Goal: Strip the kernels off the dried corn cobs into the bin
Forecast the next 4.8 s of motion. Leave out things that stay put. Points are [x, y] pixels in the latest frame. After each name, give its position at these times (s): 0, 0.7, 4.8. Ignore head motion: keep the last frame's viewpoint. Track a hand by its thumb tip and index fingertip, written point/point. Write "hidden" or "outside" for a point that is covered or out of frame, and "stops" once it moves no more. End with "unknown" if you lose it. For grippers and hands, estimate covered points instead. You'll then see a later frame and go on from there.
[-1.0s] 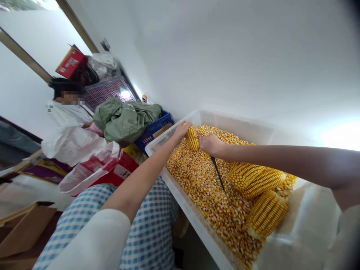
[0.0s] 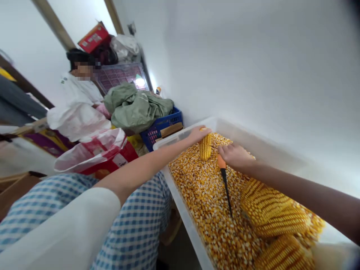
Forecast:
right hand: [224, 153]/[222, 152] [226, 159]/[219, 155] [202, 159]/[204, 163]

